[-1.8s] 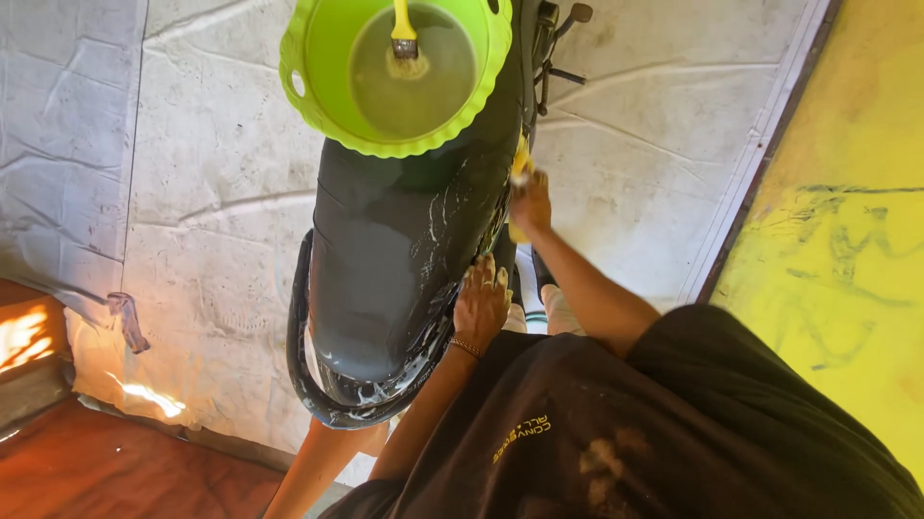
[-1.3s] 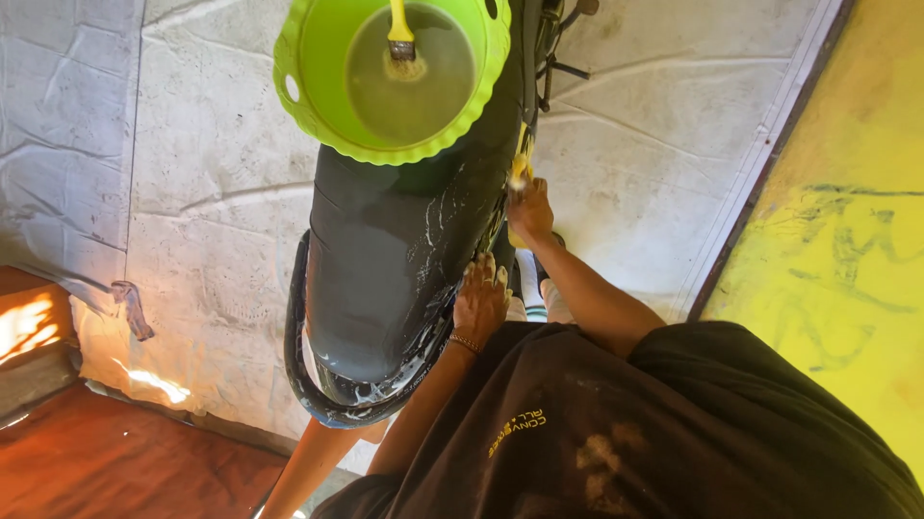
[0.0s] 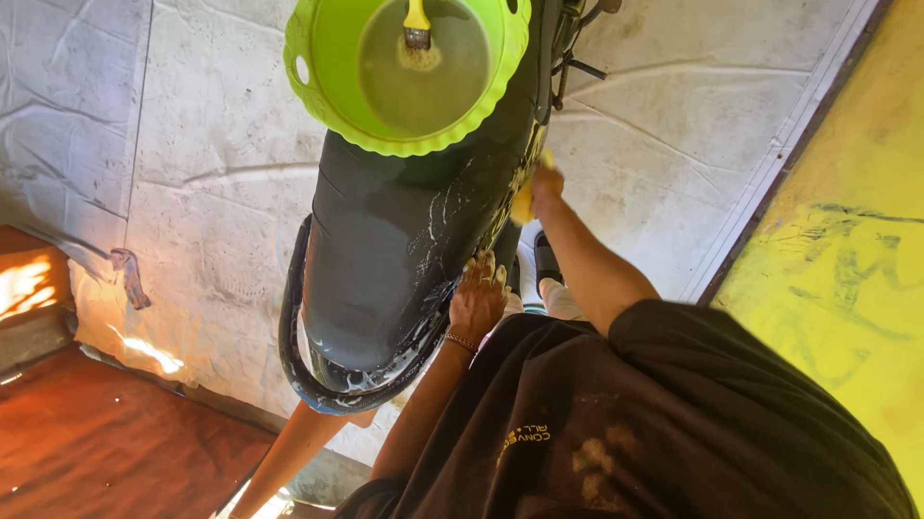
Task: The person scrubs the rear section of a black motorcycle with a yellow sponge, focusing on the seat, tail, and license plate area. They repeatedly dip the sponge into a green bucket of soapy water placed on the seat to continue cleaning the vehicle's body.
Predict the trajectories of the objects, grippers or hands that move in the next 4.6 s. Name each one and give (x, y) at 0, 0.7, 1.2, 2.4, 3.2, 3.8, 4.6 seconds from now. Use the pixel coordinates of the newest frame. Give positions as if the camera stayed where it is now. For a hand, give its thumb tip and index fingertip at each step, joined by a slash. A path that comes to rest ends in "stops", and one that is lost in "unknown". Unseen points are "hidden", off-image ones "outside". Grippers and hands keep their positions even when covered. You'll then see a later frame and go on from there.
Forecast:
yellow sponge: (530, 190) (513, 222) (504, 253) (521, 210) (507, 265) (507, 270) (478, 293)
left hand: (508, 286)/(502, 266) (509, 276)/(497, 262) (506, 281)/(496, 262) (478, 310)/(466, 287) (467, 305)/(457, 288) (463, 308)/(459, 273) (441, 307)/(450, 276)
right hand: (536, 166)/(536, 173) (501, 219)/(511, 203) (502, 252)/(504, 247) (518, 210)/(526, 199) (511, 235)/(513, 237) (537, 254)/(529, 243) (494, 274)/(487, 271)

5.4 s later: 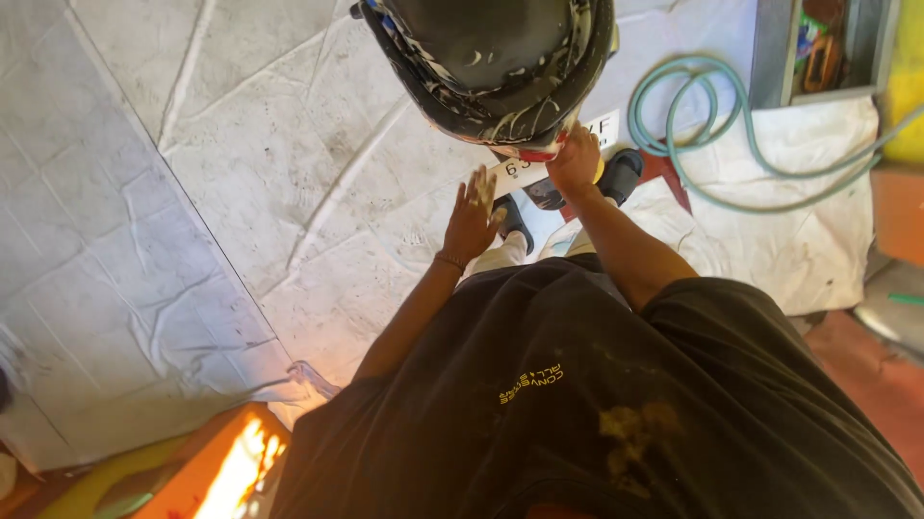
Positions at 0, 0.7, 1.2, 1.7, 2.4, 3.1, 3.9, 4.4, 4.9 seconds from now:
yellow sponge: (595, 169) (609, 150) (589, 177) (539, 188) (499, 174) (533, 203) (506, 209) (526, 200) (577, 181)
left hand: (503, 210)/(492, 173) (505, 177)/(481, 158) (499, 176)/(483, 149) (487, 180)/(480, 138) (481, 170)/(477, 143) (476, 168)/(483, 168) (485, 191)/(483, 176) (481, 193)/(482, 177) (480, 203)/(486, 185)
right hand: (556, 144)/(563, 126) (565, 124)/(578, 124) (545, 162)/(559, 153) (497, 176)/(497, 187) (496, 177)/(499, 177) (538, 184)/(551, 180) (534, 189)/(539, 175) (559, 182)/(572, 182) (588, 176)/(594, 185)

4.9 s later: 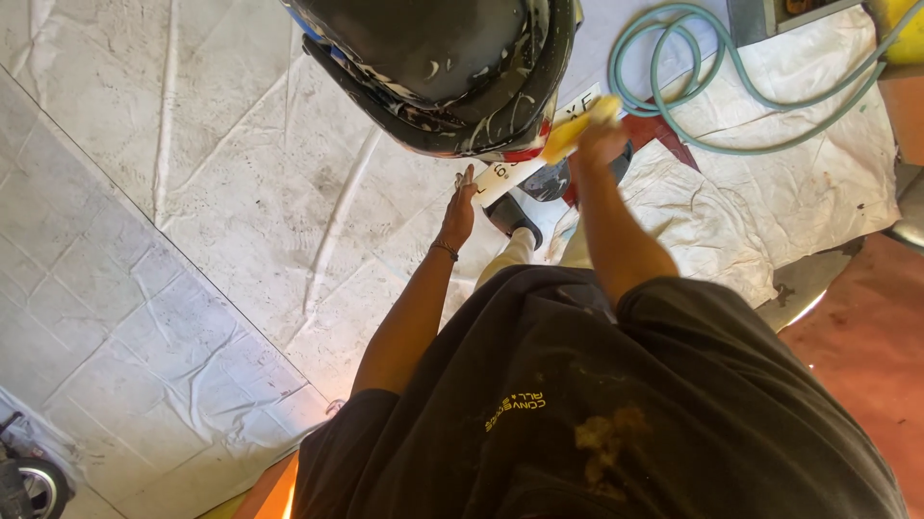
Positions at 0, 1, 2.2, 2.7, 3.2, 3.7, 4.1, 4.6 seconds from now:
yellow sponge: (575, 130) (492, 205) (518, 207) (521, 198) (535, 173) (538, 118) (573, 120) outside
left hand: (476, 184)/(478, 163) (479, 204)/(478, 184) (484, 214)/(485, 208) (479, 207)/(473, 187) (479, 172)/(468, 139) (476, 134)/(460, 94) (501, 133)/(484, 95) (433, 152)/(400, 143)
right hand: (584, 121)/(594, 128) (500, 195)/(509, 185) (532, 201)/(544, 190) (538, 189)/(548, 186) (546, 169)/(558, 161) (551, 103)/(559, 96) (601, 91)/(583, 98) outside

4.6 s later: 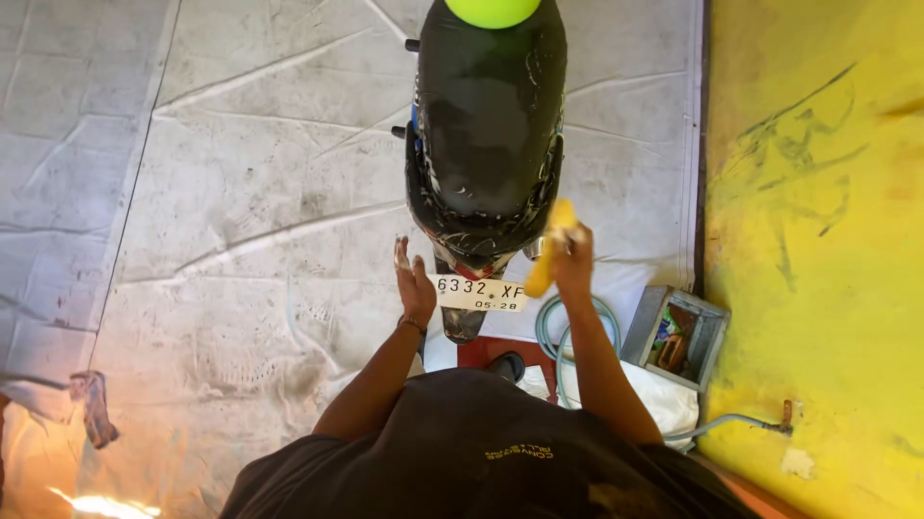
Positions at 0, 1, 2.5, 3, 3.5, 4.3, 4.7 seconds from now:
yellow sponge: (550, 249) (454, 205) (444, 230) (437, 220) (432, 218) (472, 249) (470, 243)
left hand: (418, 255)/(406, 234) outside (442, 121)/(444, 141) (451, 129)/(452, 167) (447, 149)/(440, 181) (404, 176)/(436, 176) (405, 188)/(439, 188)
right hand: (558, 237)/(563, 232) (432, 193)/(439, 191) (424, 218)/(428, 204) (423, 205)/(430, 197) (425, 200)/(431, 202) (465, 239)/(483, 237) (465, 239)/(468, 239)

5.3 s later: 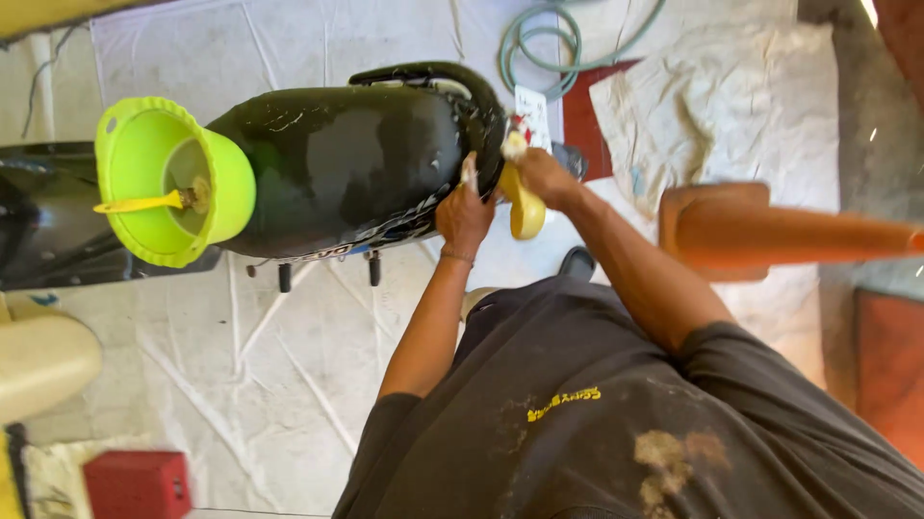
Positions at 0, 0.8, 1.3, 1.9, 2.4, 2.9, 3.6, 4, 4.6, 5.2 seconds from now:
yellow sponge: (521, 190) (495, 159) (499, 173) (502, 168) (471, 147) (482, 174) (456, 174) (454, 177) (449, 185) (484, 165)
left hand: (493, 195)/(469, 154) (499, 189)/(476, 184) (514, 212)/(485, 206) (508, 188)/(477, 195) (500, 189)/(488, 190) (500, 216)/(486, 216) (487, 175)/(462, 181) (495, 183)/(462, 207) (522, 189)/(504, 209) (520, 181)/(498, 205)
right hand: (509, 176)/(523, 174) (503, 178)/(494, 158) (500, 181)/(499, 165) (462, 148)/(453, 135) (426, 154)/(430, 149) (451, 168)/(427, 161) (420, 167)/(404, 143) (438, 177)/(427, 156) (432, 184)/(425, 169) (458, 179)/(469, 171)

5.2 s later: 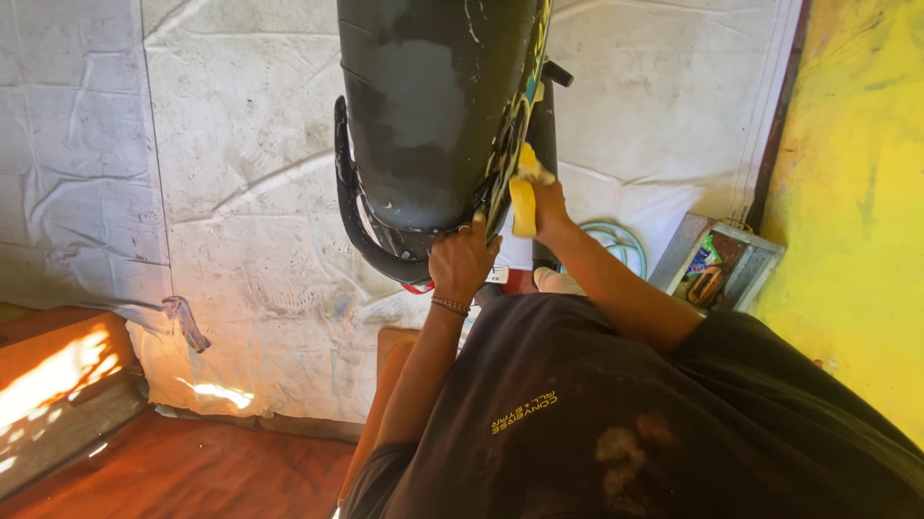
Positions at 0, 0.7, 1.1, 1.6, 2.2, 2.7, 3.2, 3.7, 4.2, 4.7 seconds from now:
yellow sponge: (525, 190) (517, 166) (518, 163) (514, 209) (519, 167) (526, 163) (527, 183) (538, 215) (557, 211) (527, 214)
left hand: (495, 242)/(474, 217) (498, 242)/(479, 220) (504, 243)/(485, 221) (502, 244)/(484, 222) (503, 248)/(482, 228) (509, 248)/(488, 230) (510, 246)/(490, 226) (512, 247)/(493, 233) (513, 246)/(492, 231) (499, 250)/(479, 238)
right hand: (514, 162)/(525, 169) (526, 158)/(541, 131) (521, 147)/(539, 124) (513, 187)/(520, 156) (519, 154)/(528, 133) (525, 141)/(538, 121) (523, 173)/(526, 151) (539, 184)/(550, 172) (552, 177)/(565, 181) (528, 192)/(534, 155)

